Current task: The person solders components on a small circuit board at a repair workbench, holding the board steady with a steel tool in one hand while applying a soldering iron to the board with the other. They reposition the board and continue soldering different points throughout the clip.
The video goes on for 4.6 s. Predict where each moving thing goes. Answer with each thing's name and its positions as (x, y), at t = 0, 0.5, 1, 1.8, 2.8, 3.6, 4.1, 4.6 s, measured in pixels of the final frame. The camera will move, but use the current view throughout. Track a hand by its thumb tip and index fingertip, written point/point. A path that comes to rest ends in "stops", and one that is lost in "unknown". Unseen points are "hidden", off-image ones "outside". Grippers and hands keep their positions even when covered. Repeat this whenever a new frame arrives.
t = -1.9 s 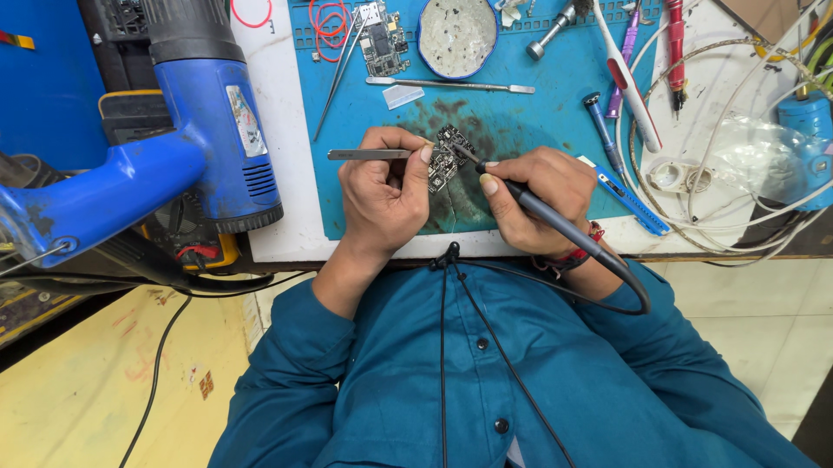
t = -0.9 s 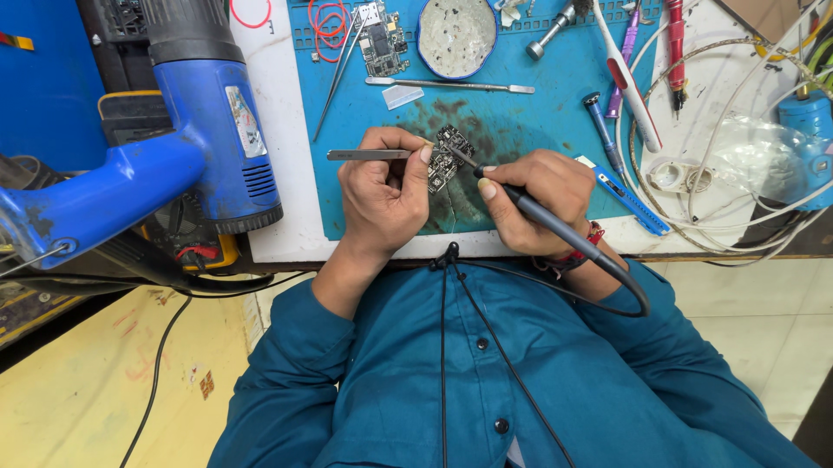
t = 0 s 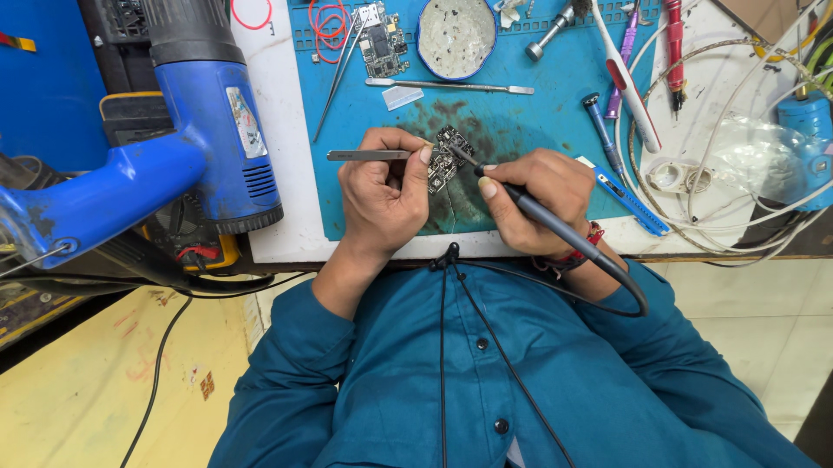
small black circuit board: (446, 159) (447, 159) (447, 159) (447, 156) (438, 143) stops
grey soldering iron: (543, 216) (541, 215) (541, 214) (548, 214) (531, 180) (556, 210) stops
right hand: (485, 178)/(494, 172) (485, 179)/(493, 171) (484, 179)/(492, 170) (495, 174)/(501, 166) (487, 153)/(521, 112) (486, 176)/(493, 173) stops

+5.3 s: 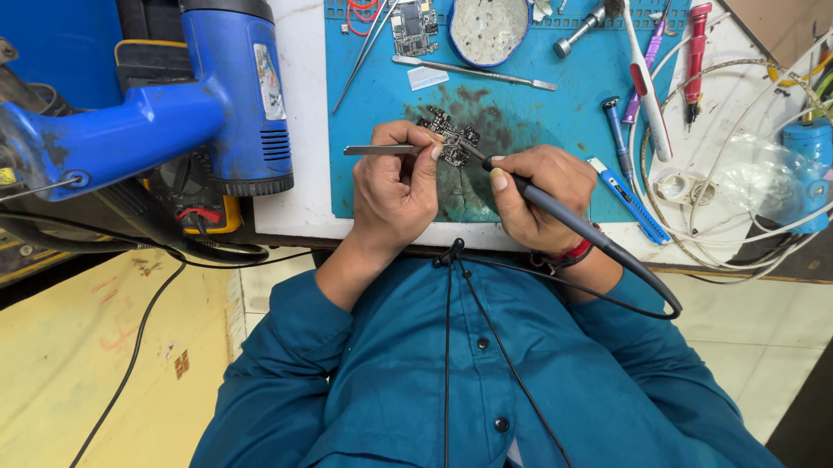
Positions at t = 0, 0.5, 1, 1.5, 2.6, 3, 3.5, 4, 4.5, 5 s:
grey soldering iron: (557, 209) (556, 210) (556, 211) (556, 211) (503, 183) (557, 213) stops
right hand: (496, 168)/(502, 165) (495, 168)/(502, 164) (495, 168)/(501, 164) (494, 170)/(500, 165) (476, 162)/(482, 127) (501, 170)/(508, 158) (491, 172)/(495, 163) stops

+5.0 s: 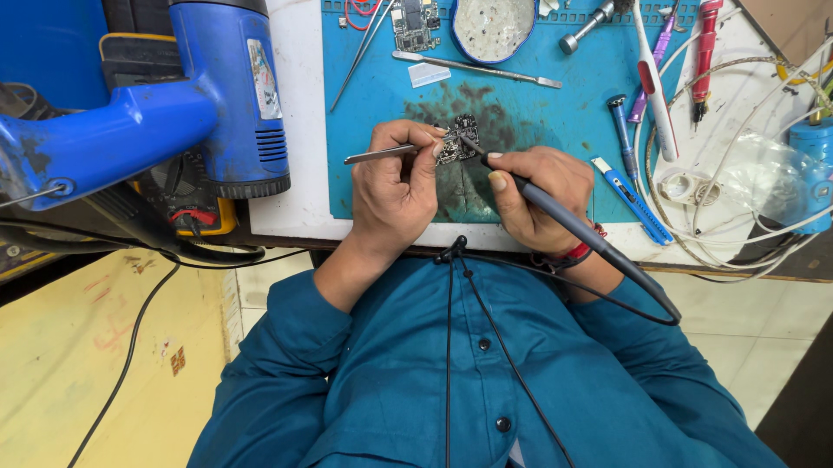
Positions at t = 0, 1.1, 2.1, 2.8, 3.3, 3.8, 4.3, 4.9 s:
flat steel tweezers: (397, 151) (395, 141) (377, 132) (387, 128) stops
grey soldering iron: (556, 212) (558, 193) (549, 185) (551, 198) (557, 205) stops
left hand: (438, 142)/(424, 136) (435, 133)/(421, 129) (417, 122)/(403, 111) (431, 126)/(416, 117) stops
right hand: (492, 169)/(498, 159) (493, 155)/(498, 147) (480, 145)/(486, 135) (490, 152)/(493, 152) (498, 157)/(501, 159) stops

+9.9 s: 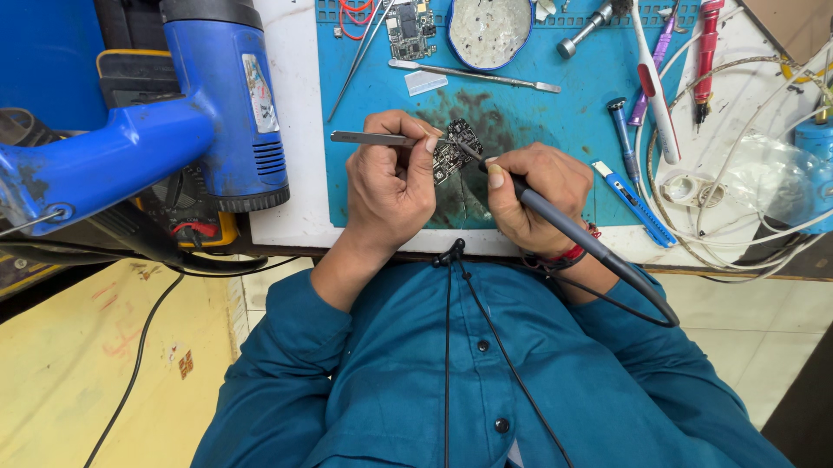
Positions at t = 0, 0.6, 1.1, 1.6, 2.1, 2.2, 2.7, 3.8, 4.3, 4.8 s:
right hand: (494, 164)/(500, 169) (493, 163)/(500, 167) (493, 162)/(501, 168) (494, 163)/(501, 167) (492, 164)/(498, 167) (490, 166)/(498, 167) (492, 173)/(513, 154) (499, 162)/(507, 167) stops

